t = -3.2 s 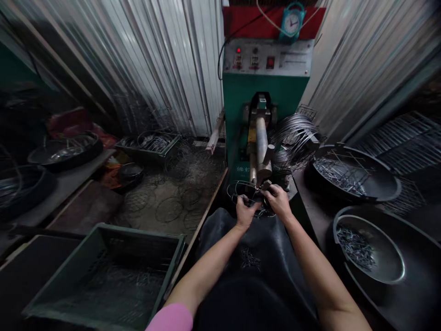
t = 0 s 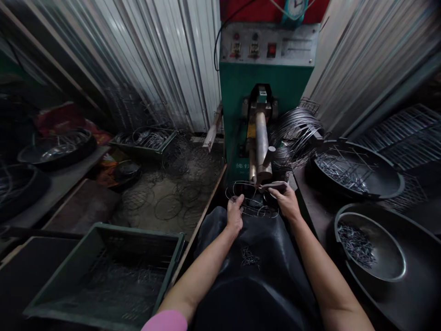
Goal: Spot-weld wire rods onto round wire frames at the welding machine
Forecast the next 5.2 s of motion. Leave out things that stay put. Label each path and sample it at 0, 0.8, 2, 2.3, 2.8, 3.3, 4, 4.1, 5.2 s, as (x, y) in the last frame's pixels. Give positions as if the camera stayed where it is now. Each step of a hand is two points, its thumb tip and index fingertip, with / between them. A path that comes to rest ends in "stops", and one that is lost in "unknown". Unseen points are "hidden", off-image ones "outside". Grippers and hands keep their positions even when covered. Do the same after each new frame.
round wire rack: (251, 199) (257, 199) (248, 208) (249, 213) (246, 216) (245, 212) (245, 205) (246, 205) (251, 201)
flat metal hand tool: (275, 186) (290, 206) (299, 212) (282, 217) (279, 221) (272, 217) (292, 238) (308, 227) (278, 201)
right hand: (270, 189)/(272, 186) (283, 209)/(284, 205) (291, 214)/(289, 212) (277, 222)/(274, 220) (272, 225)/(271, 225) (274, 223)/(270, 221) (287, 237)/(286, 232) (295, 227)/(296, 220) (268, 202)/(268, 200)

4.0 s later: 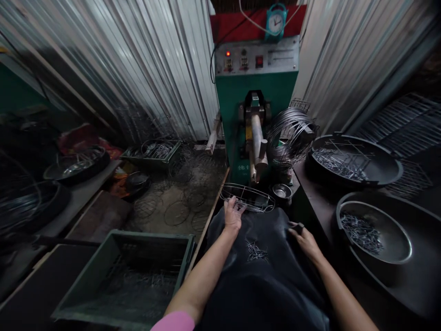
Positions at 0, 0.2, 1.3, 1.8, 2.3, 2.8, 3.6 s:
round wire rack: (247, 198) (249, 198) (253, 194) (252, 189) (255, 191) (256, 192) (252, 194)
flat metal hand tool: (296, 226) (308, 213) (278, 190) (273, 183) (270, 180) (288, 188) (272, 185)
left hand: (234, 197)/(232, 199) (238, 199)/(235, 201) (247, 195)/(242, 198) (248, 191)/(242, 194) (248, 189)/(245, 194) (246, 192)/(244, 195) (234, 194)/(237, 201)
right hand: (290, 226)/(290, 221) (296, 214)/(297, 209) (268, 193)/(269, 191) (265, 186)/(265, 185) (262, 182)/(263, 181) (281, 191)/(281, 187) (266, 190)/(265, 188)

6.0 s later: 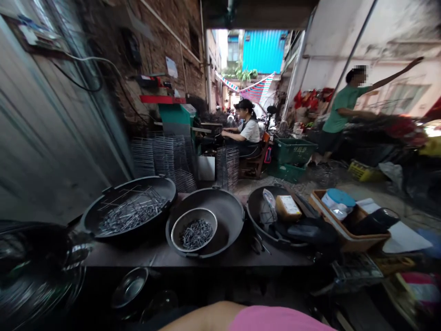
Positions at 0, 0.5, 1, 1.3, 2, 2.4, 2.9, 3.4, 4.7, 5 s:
flat metal hand tool: hidden outside (101, 299) (112, 309) outside outside outside outside (131, 263) (201, 257)

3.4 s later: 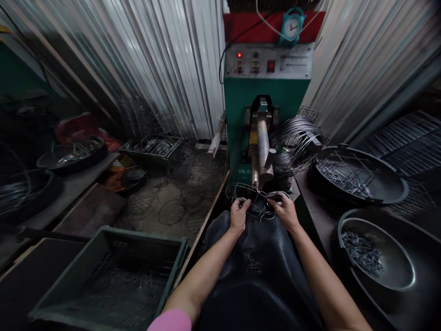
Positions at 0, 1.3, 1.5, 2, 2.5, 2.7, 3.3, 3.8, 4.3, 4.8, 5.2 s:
round wire rack: (251, 200) (256, 204) (258, 203) (252, 214) (254, 208) (255, 207) (254, 201) (254, 201) (252, 203) (244, 212) (242, 212)
flat metal hand tool: (274, 196) (321, 205) (336, 265) hidden hidden hidden hidden hidden hidden hidden hidden
left hand: (249, 201)/(246, 201) (252, 202)/(247, 200) (257, 204)/(250, 204) (237, 212)/(233, 212) (239, 206)/(236, 209) (240, 205)/(237, 208) (241, 198)/(238, 201) (240, 196)/(239, 202) (240, 193)/(237, 199) (230, 210)/(227, 208) (226, 200)/(226, 199)
right hand: (268, 199)/(268, 197) (314, 206)/(311, 203) (337, 272)/(333, 265) unknown

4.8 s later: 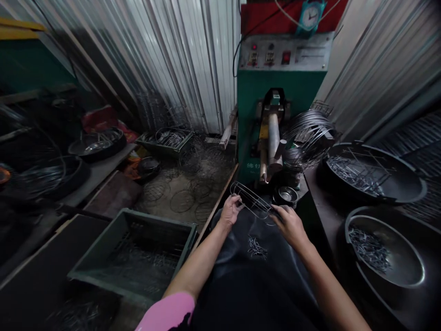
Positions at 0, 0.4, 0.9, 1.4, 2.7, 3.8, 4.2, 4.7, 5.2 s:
round wire rack: (253, 201) (251, 200) (244, 225) (247, 223) (216, 209) (215, 211) (216, 211) stops
left hand: (239, 198)/(236, 197) (237, 188)/(237, 187) (215, 232)/(215, 234) (222, 223)/(220, 219) (204, 235)/(207, 234) (202, 242)/(205, 241) unknown
right hand: (272, 215)/(269, 206) (276, 214)/(275, 207) (269, 225)/(268, 224) (275, 218)/(274, 216) (252, 244)/(251, 240) (260, 260)/(259, 256) (260, 268)/(259, 269) (264, 267)/(266, 267) (273, 269)/(270, 265)

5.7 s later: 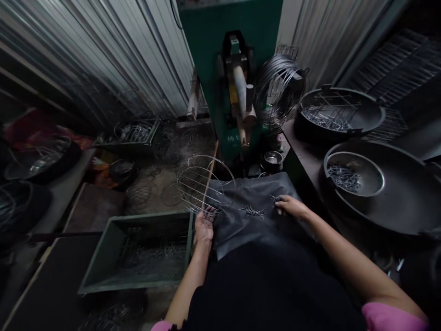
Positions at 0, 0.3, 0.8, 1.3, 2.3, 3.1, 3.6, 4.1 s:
round wire rack: (205, 186) (205, 185) (210, 184) (210, 184) (220, 185) (232, 168) (237, 162) (239, 160)
left hand: (202, 211)/(205, 209) (202, 211)/(204, 208) (205, 210)/(206, 209) (205, 209)/(205, 209) (212, 208)/(207, 205) (215, 190)/(204, 181) (222, 177)/(212, 167) (222, 175)/(216, 172)
right hand: (275, 204)/(274, 206) (281, 198)/(280, 198) (285, 200)/(283, 201) (283, 193)/(284, 194) (284, 197)/(287, 197) (285, 191)/(285, 192) (287, 189)/(288, 189) (289, 186)/(289, 187)

